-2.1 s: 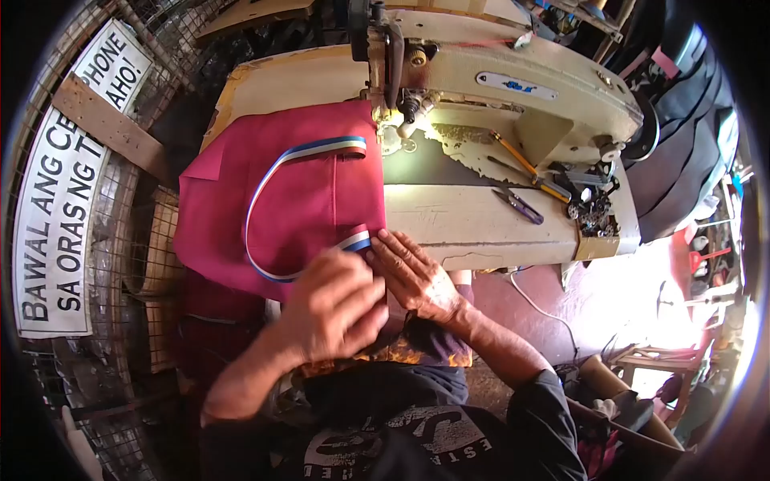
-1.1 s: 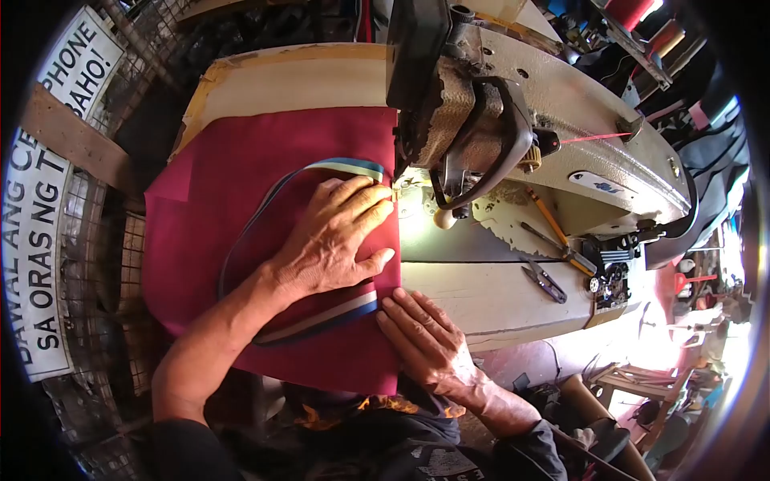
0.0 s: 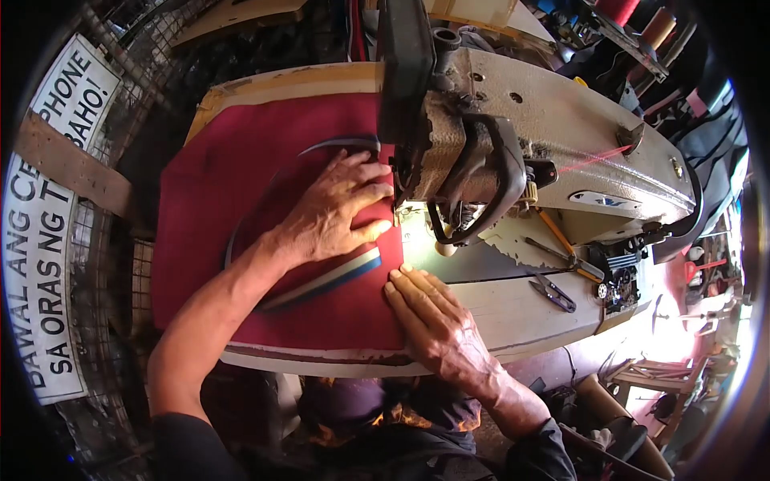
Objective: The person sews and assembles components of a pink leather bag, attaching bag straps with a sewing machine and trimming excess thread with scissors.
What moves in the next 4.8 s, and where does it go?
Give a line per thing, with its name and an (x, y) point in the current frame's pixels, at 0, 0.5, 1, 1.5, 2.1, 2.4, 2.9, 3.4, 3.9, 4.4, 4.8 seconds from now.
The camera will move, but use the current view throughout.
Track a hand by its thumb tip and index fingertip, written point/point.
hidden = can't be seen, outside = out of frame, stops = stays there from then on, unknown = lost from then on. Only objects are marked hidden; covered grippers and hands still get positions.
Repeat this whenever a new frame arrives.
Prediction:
pink bag panel with striped strap: (277, 214) (281, 212) (274, 200) (278, 216) (282, 218) (282, 208) (285, 173) (285, 148) (281, 140) (285, 144) (276, 139)
small thread snips: (553, 292) (553, 292) (553, 292) (553, 292) (553, 292) (553, 292) (553, 292) (553, 292) (553, 292) (553, 292) (434, 261)
left hand: (382, 227)/(385, 193) (361, 354)/(376, 316) (353, 292)/(356, 280) (369, 346)/(378, 335) (384, 334)/(388, 309) (385, 323)/(385, 293) (380, 270)/(381, 237) (378, 223)/(377, 194) (386, 213)/(392, 183) (361, 209)/(373, 183) (353, 325)/(343, 287)
right hand: (414, 322)/(392, 286) (407, 316)/(392, 284) (394, 294)/(390, 273) (417, 359)/(404, 328) (411, 374)/(406, 345) (407, 359)/(403, 330) (402, 312)/(399, 276) (588, 284)/(605, 259) (595, 286)/(609, 266) (555, 310)/(565, 283) (447, 275)/(440, 257)

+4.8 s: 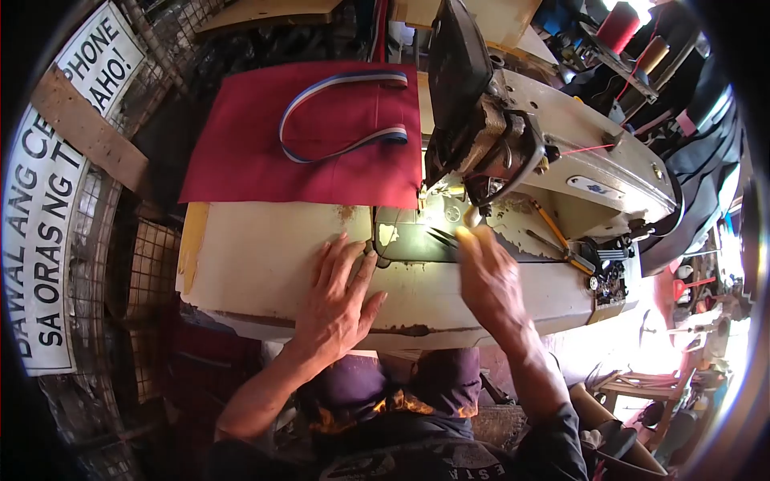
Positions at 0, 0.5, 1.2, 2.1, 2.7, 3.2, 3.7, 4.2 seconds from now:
pink bag panel with striped strap: hidden hidden hidden (180, 479) (180, 479) (182, 472) (186, 470) (204, 450)
small thread snips: (452, 240) (428, 212) hidden hidden hidden hidden hidden (555, 291)
left hand: (378, 295)/(374, 257) (378, 295)/(377, 272) (292, 383)/(288, 366) (315, 347)/(285, 325) (236, 477)/(221, 455) (221, 475)/(209, 464) (200, 476)/(199, 477) (208, 478)/(204, 477)
right hand: (464, 252)/(459, 235) (413, 226)/(421, 208) (553, 286)/(559, 268) (496, 250)/(493, 237) (496, 252)/(490, 236) (496, 253)/(490, 238) (493, 257)/(488, 240) (476, 279)/(470, 269)

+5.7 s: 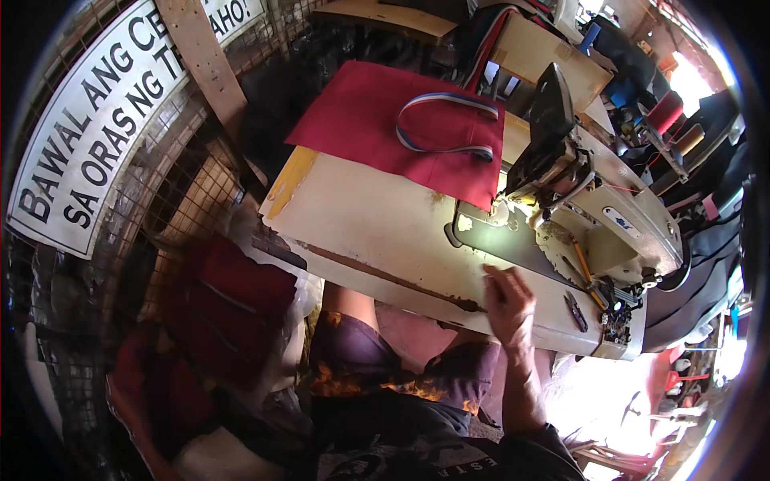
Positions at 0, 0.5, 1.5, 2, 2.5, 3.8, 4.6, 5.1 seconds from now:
pink bag panel with striped strap: (150, 379) (300, 436) (360, 152) (360, 163) (330, 159) (328, 111) (321, 113) (295, 96)
left hand: (115, 378)/(116, 373) (246, 396)/(276, 375) (288, 149)/(279, 145) (291, 168)/(280, 148) (303, 261)/(311, 229) (319, 247)/(320, 226) (324, 231)/(316, 217) (273, 231)/(273, 216)
right hand: (487, 281)/(485, 268) (318, 397)/(276, 366) (301, 139)/(261, 73) (408, 281)/(416, 244) (347, 275)/(344, 242) (356, 233)/(353, 213) (321, 273)/(327, 241) (309, 269)/(325, 238)

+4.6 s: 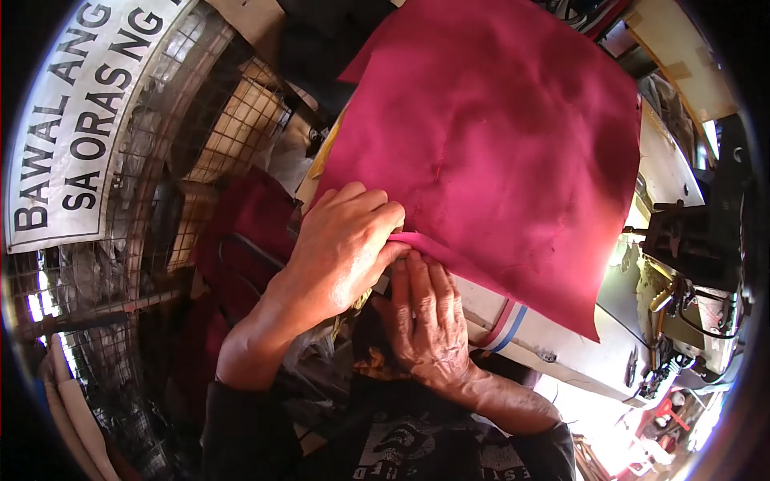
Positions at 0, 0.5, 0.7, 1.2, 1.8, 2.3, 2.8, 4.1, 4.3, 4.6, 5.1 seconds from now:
pink bag panel with striped strap: (487, 150) (465, 140) (461, 138) (460, 142) (465, 136) (476, 131) (488, 145) (514, 160) (530, 172) (529, 165) (507, 174)
left hand: (397, 247)/(387, 228) (316, 239)/(316, 221) (298, 238)/(299, 223) (301, 236)/(308, 212) (311, 222)/(304, 213) (315, 211)/(296, 206) (326, 247)/(317, 213) (365, 278)/(377, 243) (398, 295)/(418, 268) (413, 300)/(421, 262) (420, 303)/(409, 260)
right hand: (385, 306)/(400, 265) (369, 297)/(397, 256) (368, 299)/(398, 260) (369, 298)/(397, 260) (356, 303)/(395, 254) (358, 300)/(371, 240) (361, 297)/(362, 239) (399, 310)/(394, 262) (414, 328)/(407, 286) (545, 324)/(562, 299) (532, 328)/(542, 306)

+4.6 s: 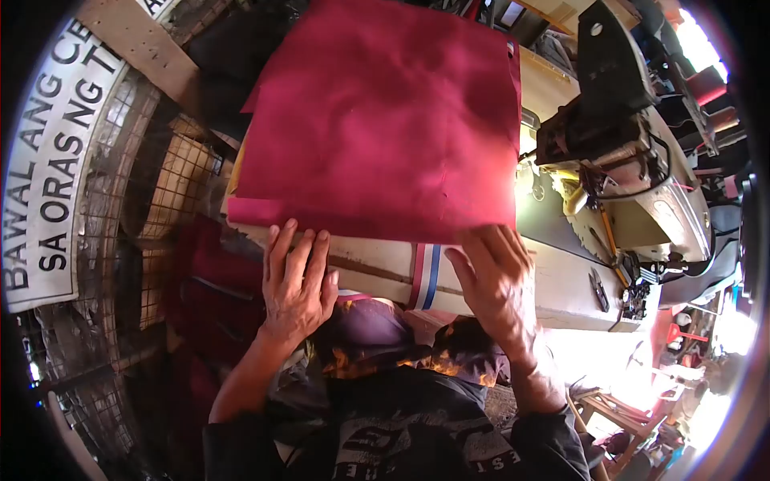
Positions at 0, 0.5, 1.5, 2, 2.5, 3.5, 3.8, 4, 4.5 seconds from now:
pink bag panel with striped strap: (385, 126) (387, 147) (389, 135) (383, 132) (381, 137) (416, 127) (400, 145) (397, 157) (399, 171)
left hand: (328, 270)/(323, 233) (336, 273)/(318, 239) (363, 277)/(350, 230) (366, 281)/(351, 230) (368, 281)/(363, 225) (414, 288)/(437, 245) (417, 299)/(413, 260) (417, 300)/(411, 267) (417, 304)/(413, 272)
right hand: (456, 258)/(459, 228) (450, 270)/(449, 245) (447, 225)/(452, 198) (427, 283)/(430, 239) (397, 281)/(400, 230) (435, 297)/(442, 257) (487, 282)/(495, 250) (489, 290)/(487, 274) (492, 295)/(492, 275)

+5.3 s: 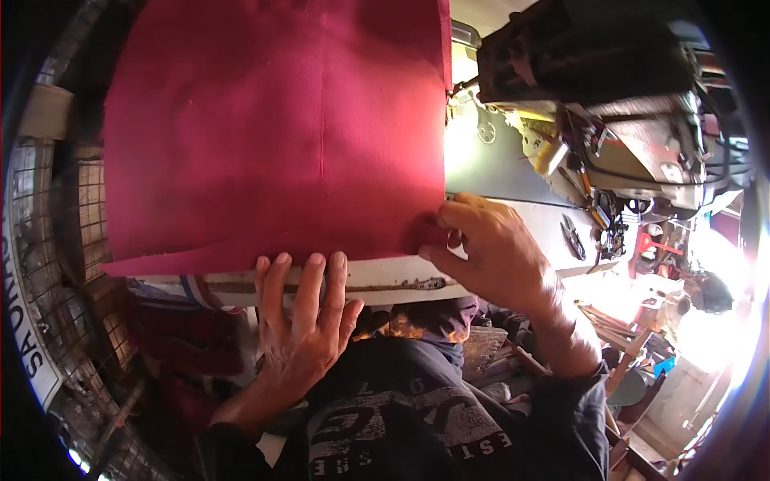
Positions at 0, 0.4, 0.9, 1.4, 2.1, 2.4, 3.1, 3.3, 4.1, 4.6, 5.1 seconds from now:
pink bag panel with striped strap: (283, 132) (271, 118) (278, 112) (270, 108) (226, 127) (200, 143) (180, 148) (170, 230) (278, 290) (302, 280) (310, 256)
left hand: (357, 301)/(338, 261) (381, 311)/(379, 258) (346, 313)/(341, 261) (355, 315)/(342, 266) (192, 298)/(185, 273) (178, 287)/(172, 272) (124, 301)/(117, 293) (61, 374)/(57, 358) (461, 192)/(481, 180) (441, 219)/(462, 166) (455, 207)/(466, 148)
right hand: (431, 250)/(441, 222) (409, 323)/(408, 306) (374, 309)/(370, 260) (397, 299)/(423, 256) (326, 306)/(325, 272) (312, 298)/(278, 267) (286, 325)/(253, 326) (211, 429)/(166, 434) (419, 334)/(426, 296) (423, 343)/(434, 304) (427, 337)/(439, 293)

